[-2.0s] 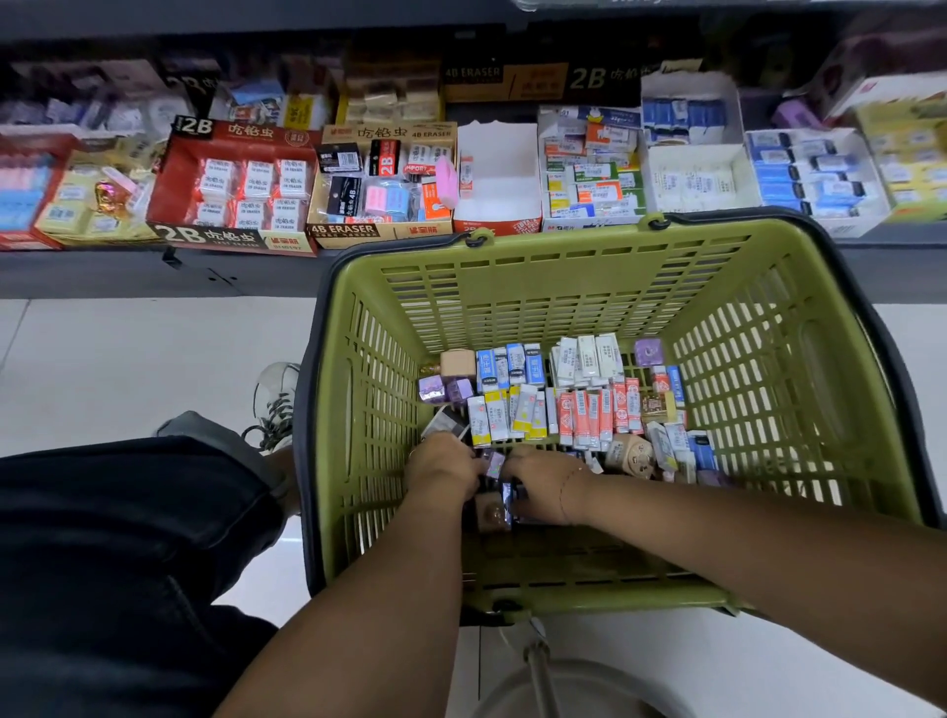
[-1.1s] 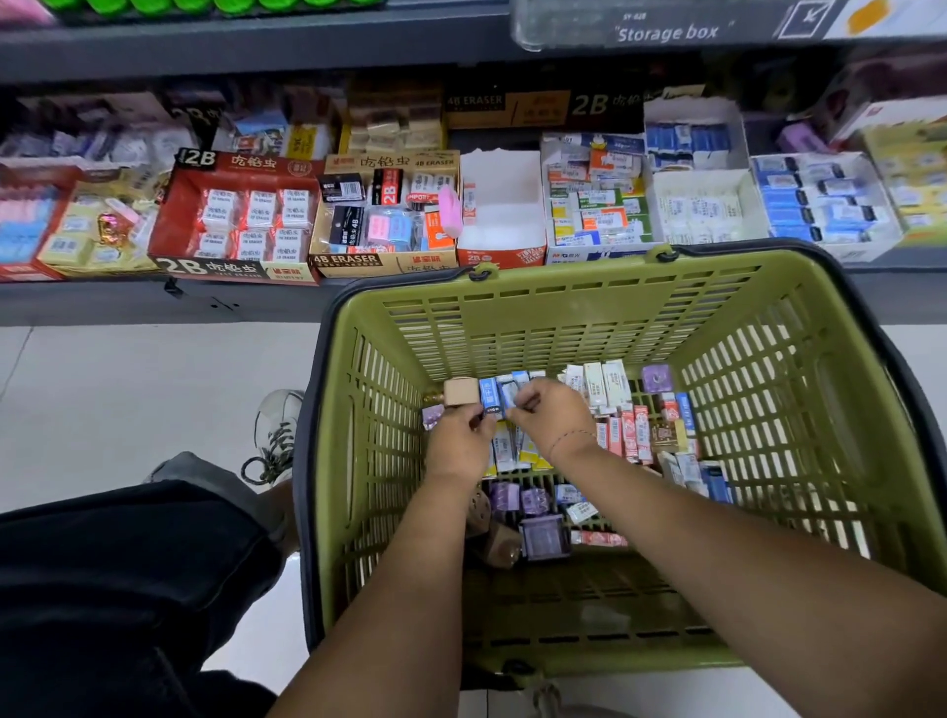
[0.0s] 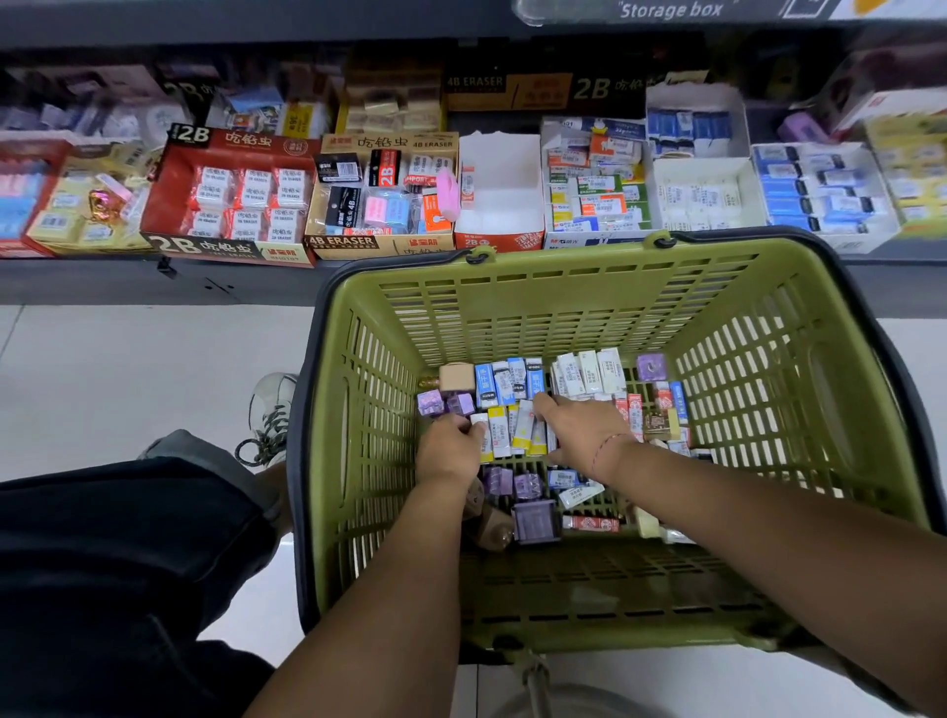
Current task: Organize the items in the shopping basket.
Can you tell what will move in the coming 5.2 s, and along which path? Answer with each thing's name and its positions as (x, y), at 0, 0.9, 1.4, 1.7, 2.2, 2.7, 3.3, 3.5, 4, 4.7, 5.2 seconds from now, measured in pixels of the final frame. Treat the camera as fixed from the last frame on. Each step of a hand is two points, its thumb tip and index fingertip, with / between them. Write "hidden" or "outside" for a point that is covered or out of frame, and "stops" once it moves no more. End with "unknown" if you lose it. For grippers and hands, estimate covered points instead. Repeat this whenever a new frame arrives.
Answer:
blue and white eraser: (562, 478) (562, 478) (562, 478) (562, 478) (562, 478) (562, 478) (562, 478) (562, 478) (570, 485) (534, 372) (536, 377)
left hand: (478, 419)/(472, 431) (481, 423)/(476, 431) (477, 416)/(468, 411) (484, 406)/(477, 397) (504, 408)/(501, 413) (532, 442)/(524, 450) (531, 438)/(523, 449) (517, 431)/(513, 437) (509, 391)/(474, 371) (494, 384)/(473, 380) (539, 479)/(520, 456)
right hand: (547, 451)/(541, 401) (541, 443)/(535, 397) (576, 416)/(571, 376) (570, 445)/(573, 398) (591, 472)/(595, 457) (589, 538)/(568, 490) (567, 520)/(547, 449) (570, 510)/(559, 460) (588, 480)/(579, 477) (530, 371)/(537, 371) (564, 538)/(556, 480)

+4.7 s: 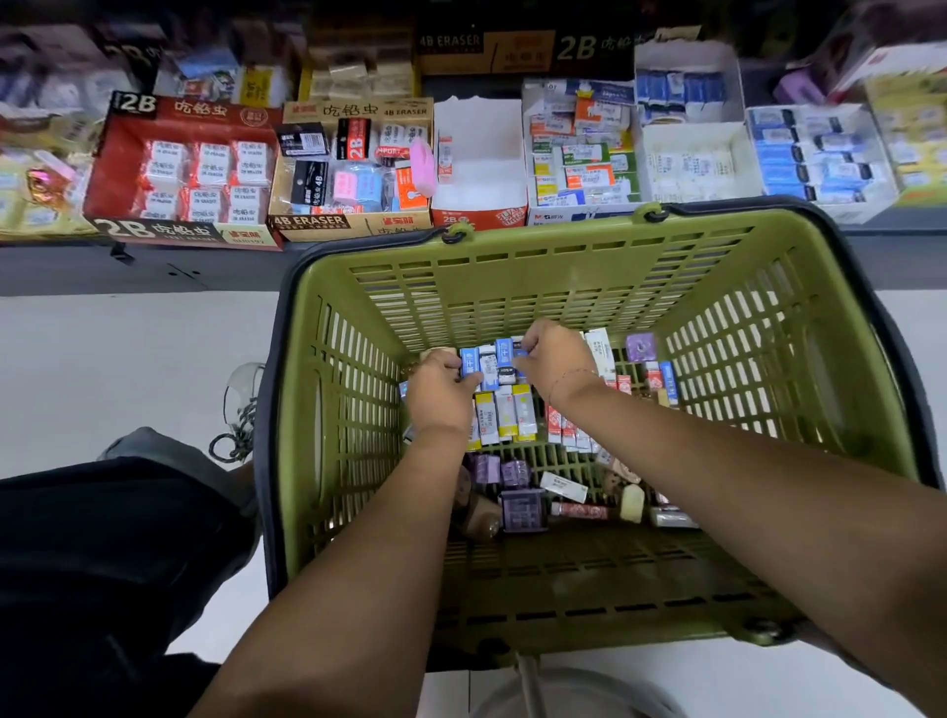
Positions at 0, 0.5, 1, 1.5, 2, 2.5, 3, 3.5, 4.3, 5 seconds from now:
white sleeved eraser: (562, 486) (562, 486) (559, 509) (570, 507) (582, 352) (563, 351) stops
red and white eraser: (580, 511) (580, 511) (580, 511) (604, 545) (577, 399) (533, 395) (593, 397) (582, 413) stops
left hand: (479, 369)/(458, 365) (528, 466)/(508, 442) (528, 477)/(511, 467) (525, 450)/(509, 452) (572, 385)/(559, 385) (531, 386)/(518, 384) (587, 384)/(576, 383) (568, 409)/(550, 395) (575, 409)/(561, 395) (591, 439)/(584, 394)
right hand: (517, 354)/(524, 353) (554, 525)/(545, 465) (552, 518)/(563, 494) (574, 517)/(581, 516) (578, 368)/(576, 378) (566, 365)/(575, 379) (577, 385)/(577, 386) (595, 407)/(602, 408) (643, 461)/(677, 414) (624, 426)/(658, 427)

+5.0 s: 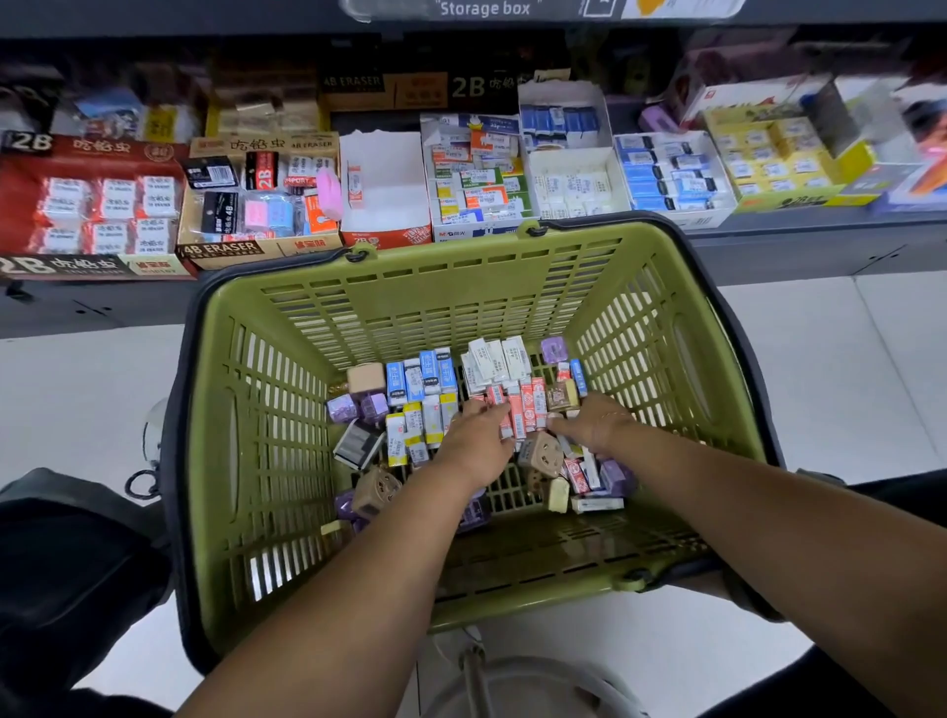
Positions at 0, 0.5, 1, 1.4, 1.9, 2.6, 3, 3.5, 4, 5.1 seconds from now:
yellow and white eraser: hidden hidden hidden hidden (574, 423) (484, 399) (490, 413) (482, 412) (441, 398) (382, 386)
blue sleeved eraser: hidden hidden hidden hidden hidden hidden hidden (567, 411) (462, 408) (401, 383)
left hand: (511, 434)/(504, 394) (511, 436)/(505, 395) (510, 436)/(505, 396) (510, 436)/(506, 395) (517, 405)/(509, 388) (490, 403)/(477, 392) (488, 403)/(474, 400) (491, 417)/(467, 412) (457, 405)/(444, 392) (403, 382)/(371, 392)
right hand: (542, 420)/(574, 418) (546, 430)/(579, 420) (545, 431)/(573, 426) (548, 431)/(574, 428) (550, 399)/(568, 400) (555, 428)/(581, 440) (550, 437)/(576, 444) (573, 431)/(584, 435) (457, 432)/(481, 430) (524, 379)/(531, 388)

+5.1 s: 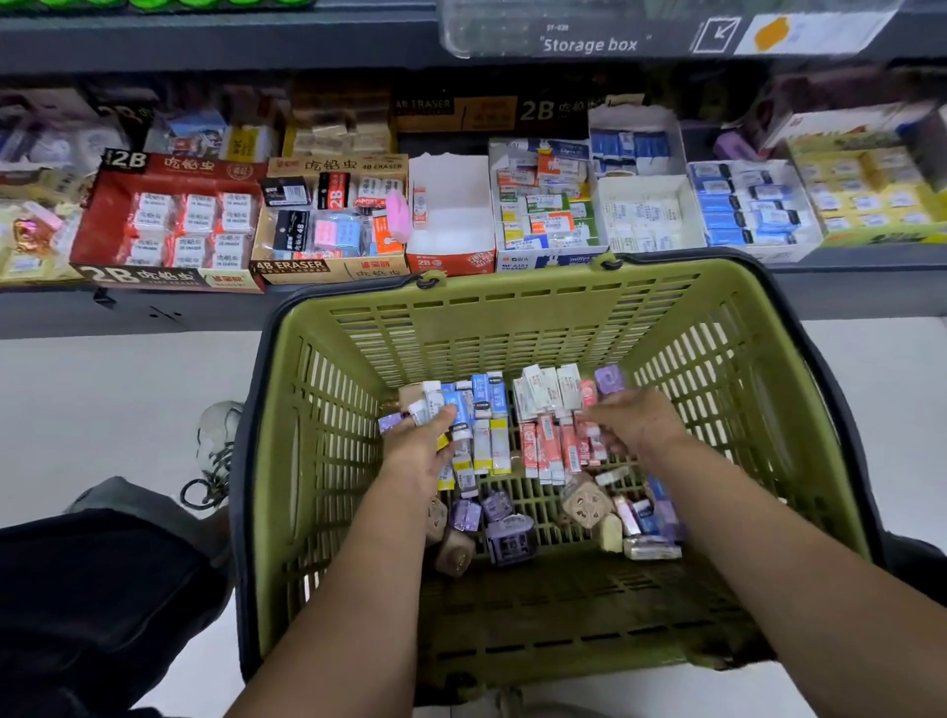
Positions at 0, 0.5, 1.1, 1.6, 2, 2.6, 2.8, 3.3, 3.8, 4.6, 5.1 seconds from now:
yellow and white eraser: (435, 407) (468, 413) (438, 400) (449, 407) (489, 419) (488, 446) stops
yellow and white eraser: (419, 413) (450, 418) (421, 404) (424, 419) (433, 439) (445, 456) stops
blue sleeved eraser: (456, 407) (486, 409) (507, 392) (499, 388) stops
tan cube pencil sharpener: (586, 503) (586, 503) hidden hidden hidden hidden hidden hidden hidden (606, 510) (567, 516)
left hand: (458, 407)/(424, 413) (491, 417)/(450, 416) (445, 401)/(441, 400) (457, 410)/(446, 418) (450, 424)/(452, 434) (446, 457)/(431, 438) (444, 459)/(430, 441) (449, 464)/(439, 457) (448, 457)/(436, 448) (621, 530)/(617, 474) (589, 545)/(575, 486)
right hand: (583, 413)/(589, 422) (590, 423)/(595, 435) (516, 391)/(514, 402) (522, 394)/(515, 396) (484, 409)/(494, 408) (499, 442)/(506, 433) (462, 465)/(463, 444) (468, 427)/(471, 414) (504, 509)/(499, 498) (630, 543)/(625, 497) (623, 558)/(611, 489)

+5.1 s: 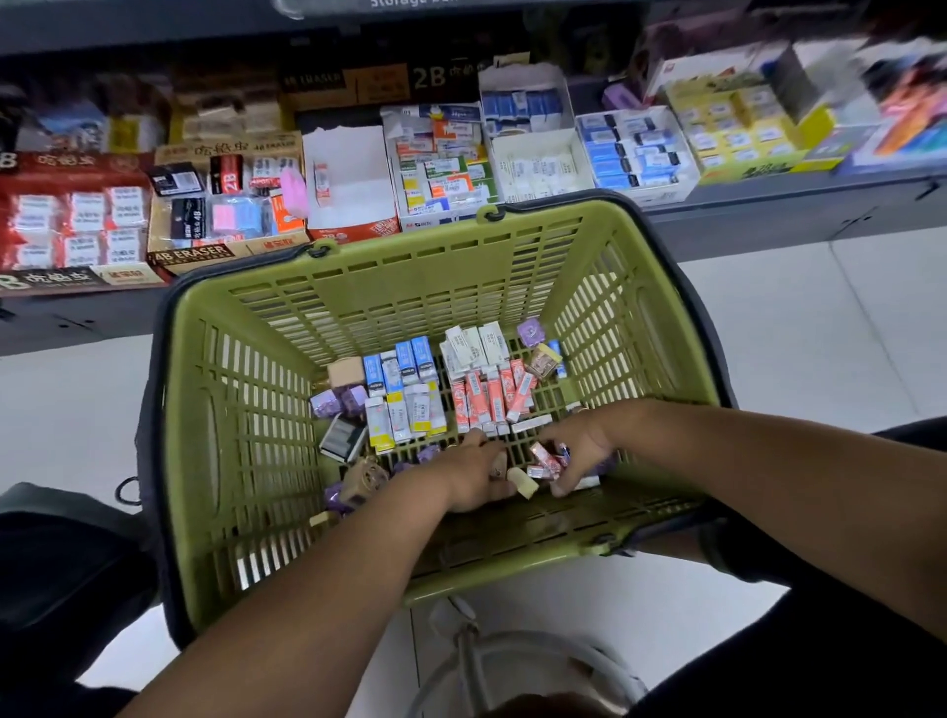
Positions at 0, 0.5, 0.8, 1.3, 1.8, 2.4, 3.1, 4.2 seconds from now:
white sleeved eraser: (583, 483) (583, 483) (583, 483) (589, 492) (574, 481) (487, 444) (429, 443) (392, 440)
red and white eraser: hidden hidden hidden (544, 486) (539, 439) (486, 391) (432, 389) (374, 397)
red and white eraser: hidden hidden hidden hidden hidden (502, 389) (452, 386) (389, 391)
blue sleeved eraser: hidden hidden hidden hidden (587, 476) (507, 428) (468, 423) (418, 399)
left hand: (517, 485)/(505, 436) (518, 483)/(501, 436) (516, 484)/(501, 437) (516, 464)/(497, 439) (542, 402)/(546, 418) (515, 384)/(499, 388) (470, 401)/(455, 395) (421, 400)/(414, 399)
right hand: (549, 491)/(541, 434) (541, 496)/(559, 475) (548, 503)/(560, 468) (573, 499)/(578, 474) (558, 473)/(549, 456) (499, 417)/(485, 413) (467, 359)/(457, 385) (461, 410)/(484, 421)

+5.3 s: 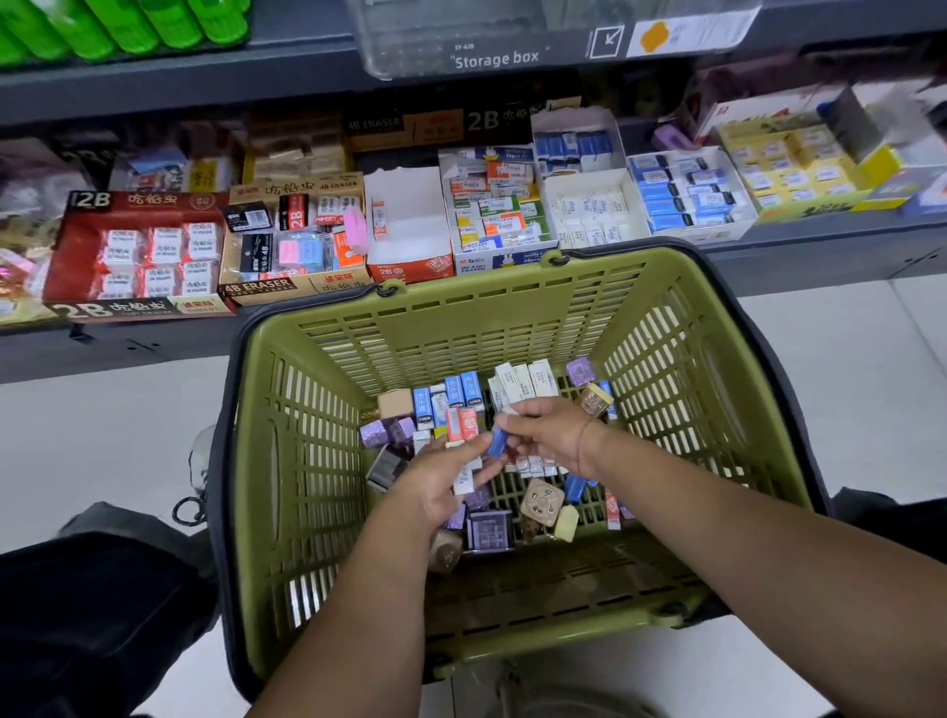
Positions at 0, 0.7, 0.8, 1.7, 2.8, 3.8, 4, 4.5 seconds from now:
white sleeved eraser: (463, 478) (416, 473) (422, 472) hidden (459, 447) (499, 374) (502, 382) (502, 382)
red and white eraser: (453, 425) (393, 425) (409, 419) (470, 422) (556, 425) (564, 424) stops
red and white eraser: (469, 423) (421, 408) (435, 412) (565, 423) (545, 437) hidden hidden hidden
blue sleeved eraser: (497, 438) (437, 402) (438, 401) (452, 393) stops
left hand: (493, 436)/(486, 434) (427, 416)/(429, 424) (439, 419)/(438, 423) (482, 423)/(479, 440) (451, 423)/(471, 427) (507, 365)/(495, 368) (501, 372)/(496, 374) (454, 466)/(420, 421)
right hand: (495, 423)/(497, 423) (433, 377)/(449, 381) (422, 390)/(429, 404) (565, 402)/(566, 401) (548, 420)/(555, 403) (518, 380)/(530, 381) (556, 397)/(569, 393) (571, 459)/(606, 461)

